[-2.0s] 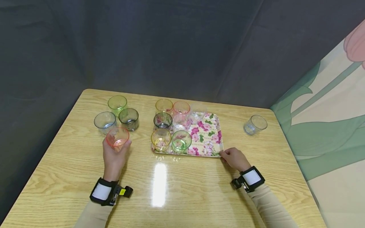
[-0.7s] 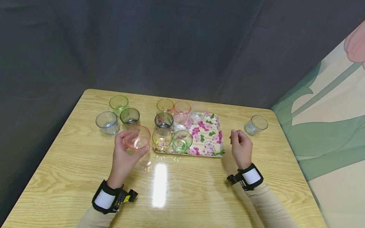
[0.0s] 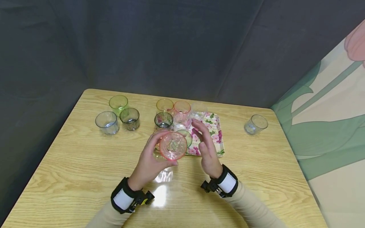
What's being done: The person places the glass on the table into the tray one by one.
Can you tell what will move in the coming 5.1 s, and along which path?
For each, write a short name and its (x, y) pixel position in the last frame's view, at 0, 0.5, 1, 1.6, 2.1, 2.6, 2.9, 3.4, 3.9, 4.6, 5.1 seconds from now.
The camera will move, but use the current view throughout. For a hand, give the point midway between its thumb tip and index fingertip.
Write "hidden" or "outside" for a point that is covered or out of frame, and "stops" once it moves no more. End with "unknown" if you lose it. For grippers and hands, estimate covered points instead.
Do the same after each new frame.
pink glass: (173, 146) (179, 148) (182, 147) (212, 128) (209, 127) (201, 128) stops
left hand: (177, 147) (179, 148) (172, 141) (147, 138) (156, 146) stops
right hand: (202, 131) (191, 141) (190, 146) (217, 128) (215, 127) (207, 128) (206, 128) (205, 127) (205, 127) (220, 132) (228, 151)

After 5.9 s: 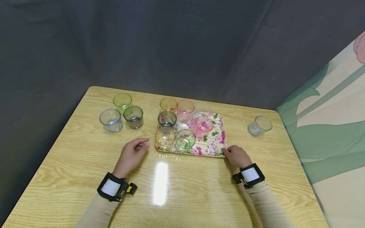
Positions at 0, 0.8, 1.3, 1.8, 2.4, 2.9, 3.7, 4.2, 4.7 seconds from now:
blue glass: (111, 120) (111, 120) (111, 120) (111, 121) (112, 124) (122, 134) (139, 138) (182, 164) (193, 174)
left hand: (153, 142) (93, 104) (104, 111) (116, 116) (119, 120) (126, 130) (147, 138) (187, 164) (190, 164)
right hand: (229, 154) (229, 154) (229, 154) (230, 154) (229, 154) (229, 154) (237, 134) (214, 133) (209, 144)

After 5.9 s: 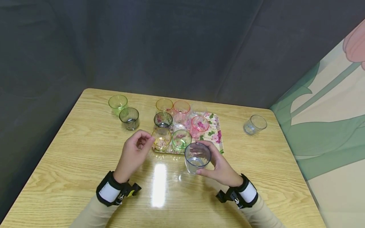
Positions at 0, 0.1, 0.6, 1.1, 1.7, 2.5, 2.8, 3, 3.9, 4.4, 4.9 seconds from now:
blue glass: (197, 158) (201, 154) (209, 142) (207, 143) (201, 143) stops
left hand: (158, 140) (152, 137) (152, 143) (157, 146) (157, 146) (157, 146) (157, 147) (157, 147) (145, 137) (122, 113) (128, 112)
right hand: (201, 156) (205, 153) (214, 141) (211, 141) (205, 144) (216, 137) (227, 138) (230, 145) (227, 154) stops

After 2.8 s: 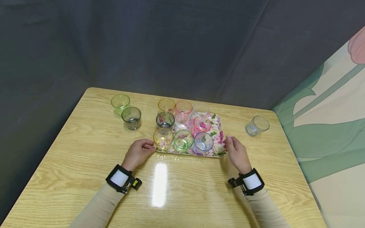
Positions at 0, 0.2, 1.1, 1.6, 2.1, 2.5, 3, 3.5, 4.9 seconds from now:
dark gray glass: (132, 118) (132, 118) (132, 118) (132, 118) (132, 118) (131, 118) (128, 120) (127, 121) (165, 139)
left hand: (159, 147) (159, 147) (147, 137) (124, 112) (130, 112) (131, 112) (132, 114) (133, 118) (172, 139)
right hand: (230, 139) (232, 146) (229, 155) (228, 155) (228, 155) (228, 155) (229, 155) (228, 155) (234, 128)

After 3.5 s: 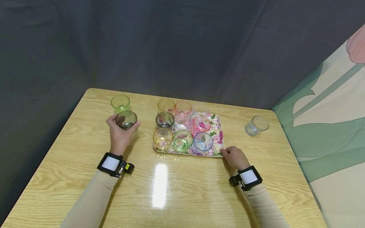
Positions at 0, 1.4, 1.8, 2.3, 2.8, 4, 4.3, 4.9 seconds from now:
dark gray glass: (127, 122) (164, 139) (187, 149) (196, 154) (195, 151) (229, 134) (229, 129) (220, 123)
left hand: (132, 119) (172, 138) (193, 149) (197, 152) (188, 144) (157, 142) (158, 144) (159, 144)
right hand: (228, 154) (233, 127) (218, 129) (212, 135) (202, 146) (234, 132) (234, 125) (225, 120)

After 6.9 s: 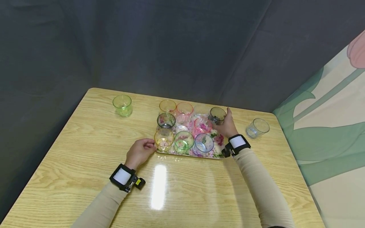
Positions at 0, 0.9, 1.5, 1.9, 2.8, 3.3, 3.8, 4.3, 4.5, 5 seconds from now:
left hand: (160, 145) (160, 145) (160, 145) (160, 145) (109, 89) (121, 101) (128, 103) (129, 105) (129, 106) (129, 109)
right hand: (224, 116) (230, 144) (229, 157) stops

